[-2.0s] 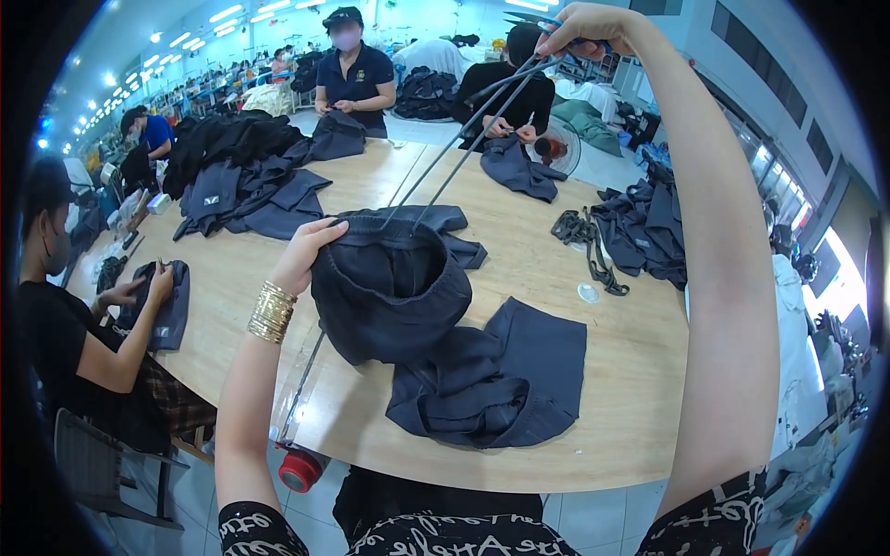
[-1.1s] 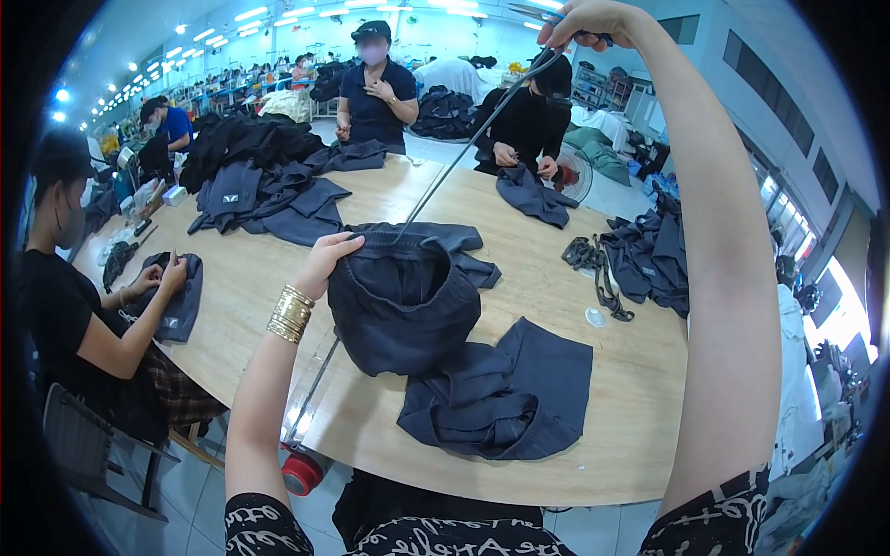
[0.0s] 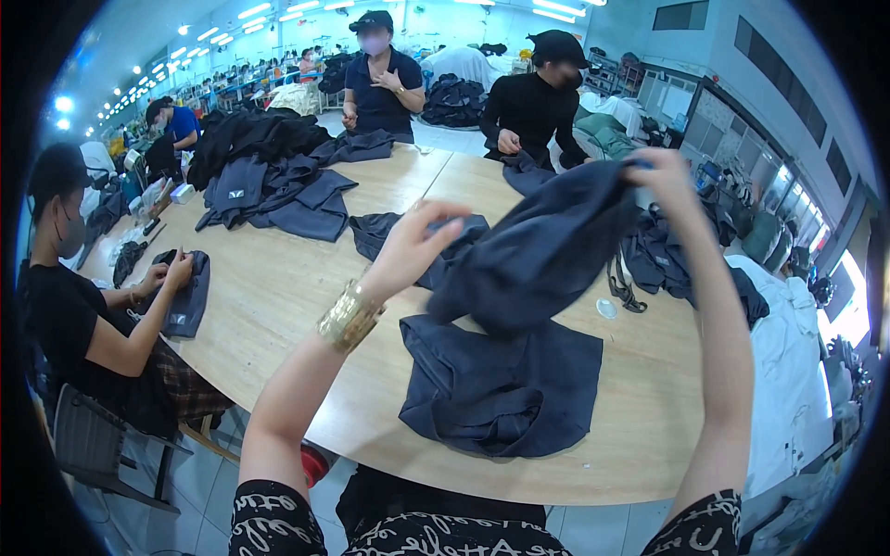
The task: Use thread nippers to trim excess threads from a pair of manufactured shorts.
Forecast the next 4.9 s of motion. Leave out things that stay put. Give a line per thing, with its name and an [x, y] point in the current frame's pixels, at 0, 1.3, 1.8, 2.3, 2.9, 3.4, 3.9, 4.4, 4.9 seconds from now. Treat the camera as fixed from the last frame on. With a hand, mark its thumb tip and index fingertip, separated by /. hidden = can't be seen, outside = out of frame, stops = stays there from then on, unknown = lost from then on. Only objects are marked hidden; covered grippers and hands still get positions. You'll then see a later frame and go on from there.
dark navy shorts with drawstring: [540, 250] [679, 359] stops
dark navy shorts: [501, 386] [504, 381] [506, 377] [528, 367] [538, 370] [510, 374] stops
blue-handled thread nippers: hidden [568, 417] [548, 410] [620, 390] [609, 391] [561, 417] [548, 437] [565, 418] [542, 434]
left hand: [459, 227]/[466, 214] [477, 408]/[486, 388] [483, 423]/[489, 400] [502, 361]/[498, 364] [498, 342]/[497, 339] [464, 418]/[467, 446] [481, 403]/[503, 424] [502, 410]/[508, 432] [494, 419]/[499, 424]
right hand: [626, 172]/[624, 165] [552, 419]/[557, 402] [536, 412]/[551, 390] [596, 396]/[597, 388] [582, 390]/[584, 384] [548, 411]/[555, 395] [519, 431]/[524, 415] [530, 420]/[532, 419] [530, 435]/[541, 426]

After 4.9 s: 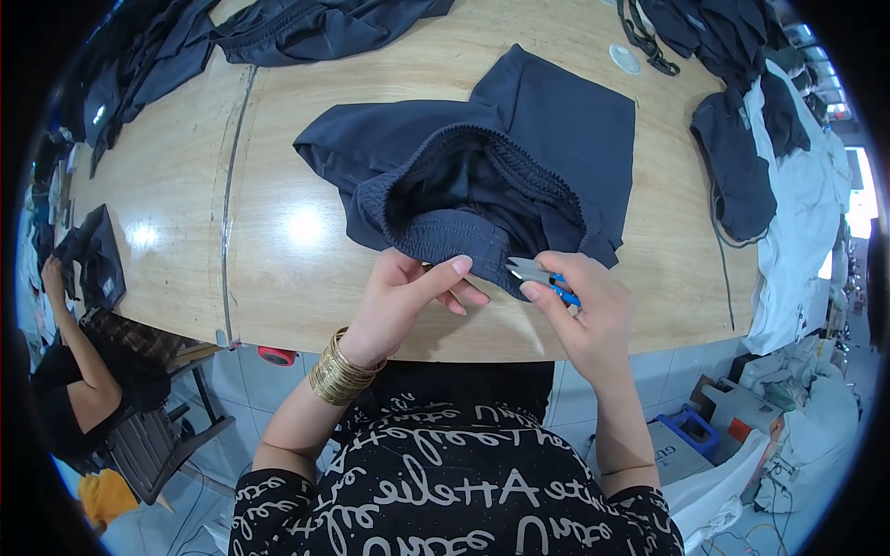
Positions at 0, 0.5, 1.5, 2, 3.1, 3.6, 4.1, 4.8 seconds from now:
blue-handled thread nippers: [547, 281] [535, 284] [531, 289] [526, 290] [529, 300] [524, 297] [538, 287] [556, 273]
left hand: [461, 261]/[473, 261] [463, 269]/[477, 264] [465, 270]/[480, 265] [465, 271]/[479, 279] [457, 276]/[476, 264] [458, 280]/[475, 267] [461, 279]/[476, 266] [454, 274]/[472, 261]
right hand: [526, 284]/[543, 264] [515, 291]/[536, 270] [516, 292]/[534, 272] [509, 296]/[525, 276] [514, 302]/[530, 284] [513, 304]/[530, 284] unknown

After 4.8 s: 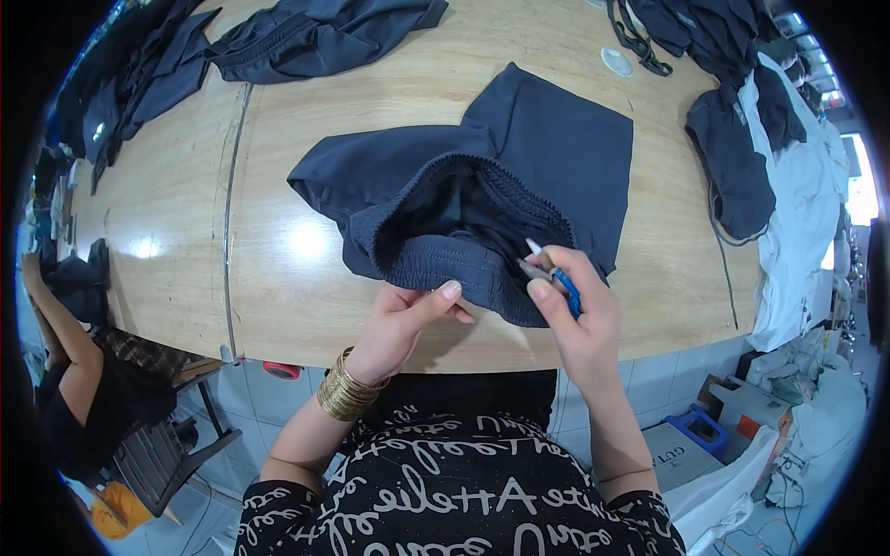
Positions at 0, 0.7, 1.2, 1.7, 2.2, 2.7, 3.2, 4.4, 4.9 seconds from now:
blue-handled thread nippers: [553, 282] [536, 278] [524, 304] [519, 296] [543, 295] [535, 296] [536, 295] [532, 305] [551, 291]
left hand: [452, 286]/[470, 273] [461, 295]/[471, 270] [463, 286]/[469, 270] [470, 282]/[475, 269] [468, 278]/[479, 267] [472, 281]/[480, 269] [472, 280]/[480, 270] [469, 277]/[481, 266] [469, 272]/[488, 263]
right hand: [524, 289]/[538, 261] [489, 285]/[499, 264] [508, 290]/[512, 280] [524, 281]/[522, 276] [520, 304]/[546, 281] [516, 305]/[541, 285] [513, 300]/[538, 287] [512, 311]/[537, 293] [522, 295]/[544, 283]

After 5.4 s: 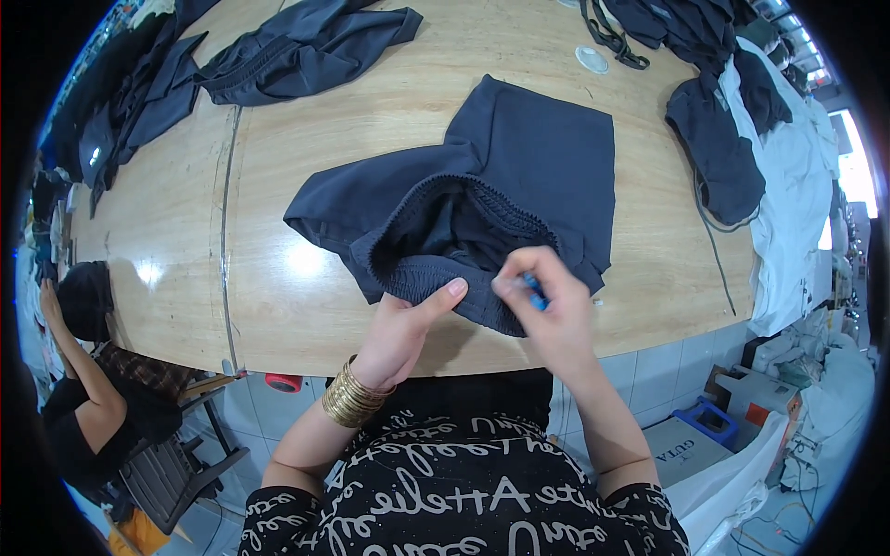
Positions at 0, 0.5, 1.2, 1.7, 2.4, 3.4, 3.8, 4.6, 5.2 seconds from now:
blue-handled thread nippers: [528, 291] [526, 302] [515, 297] [531, 302] [523, 303] [550, 294] [535, 296] [542, 291] [521, 300]
right hand: [502, 283]/[512, 271] [497, 304]/[506, 279] [500, 301]/[503, 273] [509, 311]/[530, 292] [503, 307]/[525, 297] [513, 287]/[522, 276] [502, 295]/[512, 275] [516, 303]/[532, 278] [501, 312]/[526, 288]

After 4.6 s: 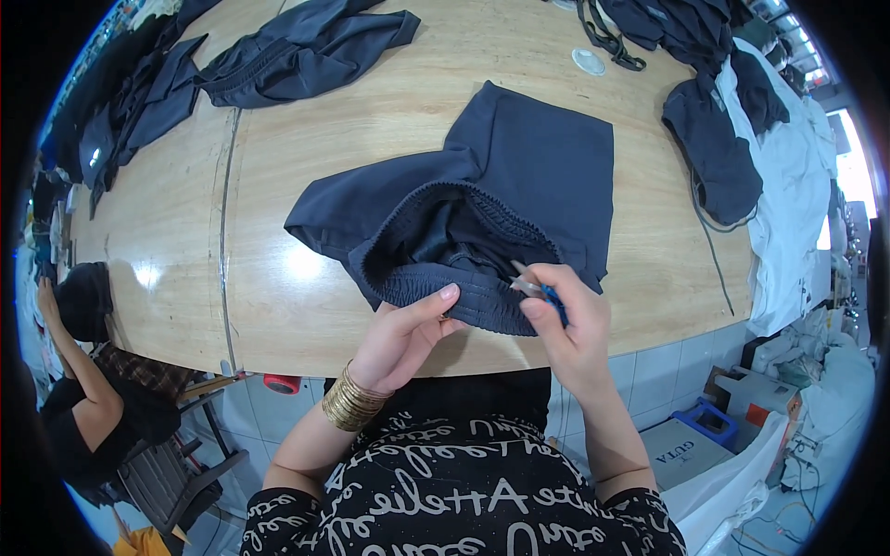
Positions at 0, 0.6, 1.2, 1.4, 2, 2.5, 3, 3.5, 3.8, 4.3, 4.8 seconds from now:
blue-handled thread nippers: [540, 291] [519, 300] [528, 300] [528, 300] [528, 298] [528, 298] [531, 295] [549, 288] [517, 293] [536, 290] [561, 271]
right hand: [514, 303]/[530, 278] [499, 312]/[523, 288] [509, 307]/[531, 286] [510, 308]/[533, 284] [513, 305]/[535, 283] [510, 304]/[532, 282] [502, 309]/[514, 284] [508, 290]/[514, 280] [495, 297]/[505, 276] [500, 288]/[511, 276] [521, 271]/[526, 265]

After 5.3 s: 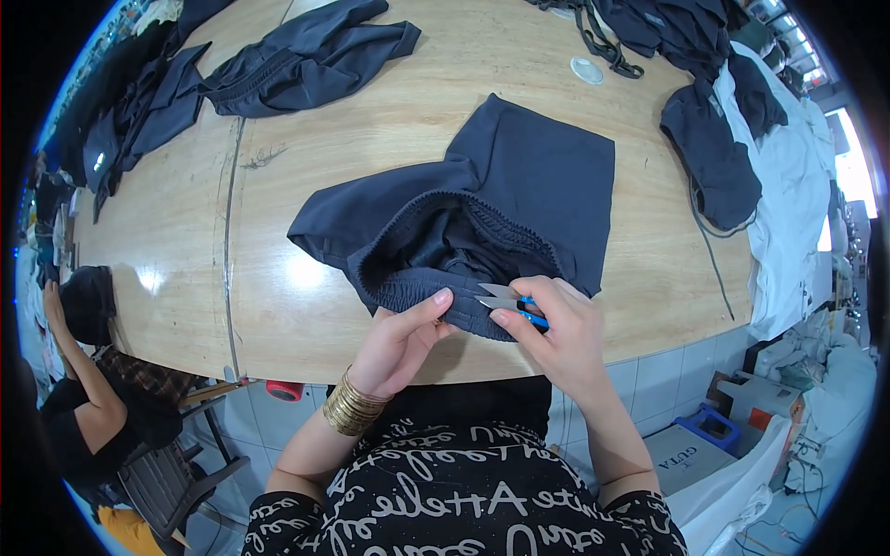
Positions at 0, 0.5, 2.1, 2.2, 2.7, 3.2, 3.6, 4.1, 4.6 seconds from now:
blue-handled thread nippers: [515, 304] [519, 302] [530, 317] [529, 317] [514, 319] [514, 319] [527, 310] [518, 312] [526, 308]
left hand: [437, 291]/[459, 280] [439, 289]/[461, 280] [451, 302]/[460, 285] [451, 302]/[459, 285] [452, 300]/[459, 300] [452, 303]/[461, 301] [449, 300]/[465, 285] stops
right hand: [492, 315]/[515, 294] [496, 310]/[519, 295] [508, 323]/[527, 303] [506, 326]/[525, 306] [494, 327]/[516, 307] [493, 326]/[513, 309] [504, 315]/[523, 300] stops

